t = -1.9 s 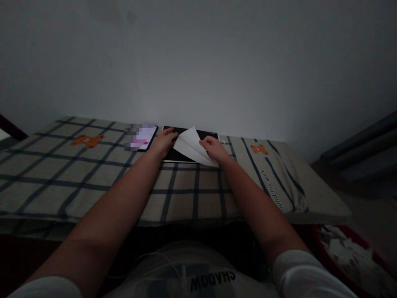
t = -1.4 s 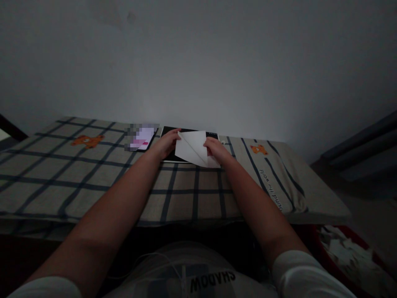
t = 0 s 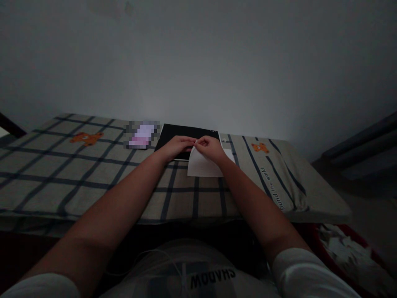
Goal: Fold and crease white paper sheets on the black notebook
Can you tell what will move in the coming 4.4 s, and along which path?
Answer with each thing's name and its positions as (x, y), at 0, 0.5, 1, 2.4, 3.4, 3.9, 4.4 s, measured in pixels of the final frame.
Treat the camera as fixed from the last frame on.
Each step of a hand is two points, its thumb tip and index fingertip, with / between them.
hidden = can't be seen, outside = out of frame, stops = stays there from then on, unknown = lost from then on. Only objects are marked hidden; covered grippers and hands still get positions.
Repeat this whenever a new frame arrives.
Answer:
left hand: (197, 144)/(199, 142) (199, 143)/(200, 143) (196, 140)/(196, 141) (192, 143)/(191, 143) (195, 144)/(196, 145) (193, 141)/(194, 142) (190, 138)/(191, 140)

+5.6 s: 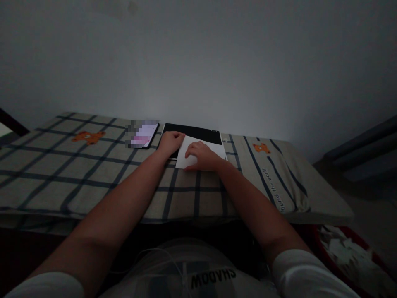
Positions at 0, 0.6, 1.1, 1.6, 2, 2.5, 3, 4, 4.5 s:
white paper sheet: (200, 151) (199, 142) (195, 144) (196, 144) (196, 145) (196, 145) (197, 146) (195, 148) (190, 160)
right hand: (186, 170)/(186, 159) (192, 150)/(193, 152) (205, 132)/(205, 138) (210, 132)/(209, 134) stops

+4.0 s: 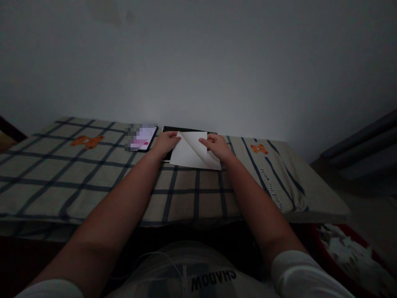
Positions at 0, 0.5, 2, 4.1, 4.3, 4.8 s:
white paper sheet: (194, 151) (189, 162) (187, 155) stops
left hand: (182, 139)/(183, 136) (179, 146)/(185, 144) (189, 148)/(188, 141) stops
right hand: (200, 139)/(203, 143) (209, 133)/(206, 136) unknown

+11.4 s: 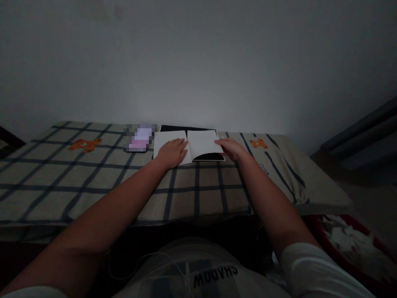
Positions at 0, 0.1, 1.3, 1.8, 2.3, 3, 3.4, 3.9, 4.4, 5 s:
left hand: (187, 150)/(188, 142) (187, 150)/(188, 142) (188, 151)/(189, 144) (188, 151)/(189, 145) (188, 151)/(190, 146) (190, 151)/(190, 151) stops
right hand: (215, 143)/(216, 144) (214, 143)/(215, 145) (216, 142)/(216, 145) (215, 146)/(217, 148) (216, 143)/(217, 147) (215, 148)/(220, 149) (216, 147)/(219, 148) (218, 151)/(223, 149) (218, 147)/(219, 147) (220, 153)/(222, 150)

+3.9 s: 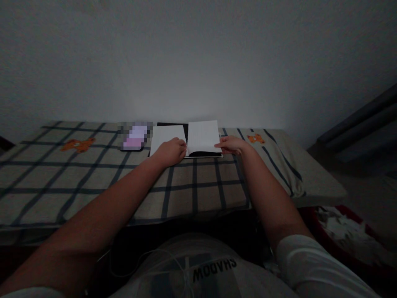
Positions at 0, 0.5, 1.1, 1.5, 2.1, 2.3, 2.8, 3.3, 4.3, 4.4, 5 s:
white paper sheet: (186, 141) (185, 141) (184, 142) (168, 138) (167, 138) (167, 138) (167, 138) (169, 140) (161, 134) (157, 130) (160, 130)
left hand: (187, 150)/(187, 151) (188, 150)/(187, 150) (188, 150)/(187, 148) (187, 150)/(187, 148) (187, 150)/(186, 148) (187, 150)/(186, 147) (190, 155)/(190, 151) (179, 162)/(179, 147) (150, 142)/(154, 132) (146, 140)/(150, 129) (154, 151)/(160, 140)
right hand: (215, 147)/(220, 146) (215, 143)/(216, 143) (217, 149)/(219, 146) (219, 149)/(218, 146) (222, 149)/(218, 146) (220, 148)/(217, 145) (218, 145)/(216, 137) (213, 141)/(213, 140) (181, 161)/(181, 158) (182, 159)/(179, 154) (193, 144)/(190, 137)

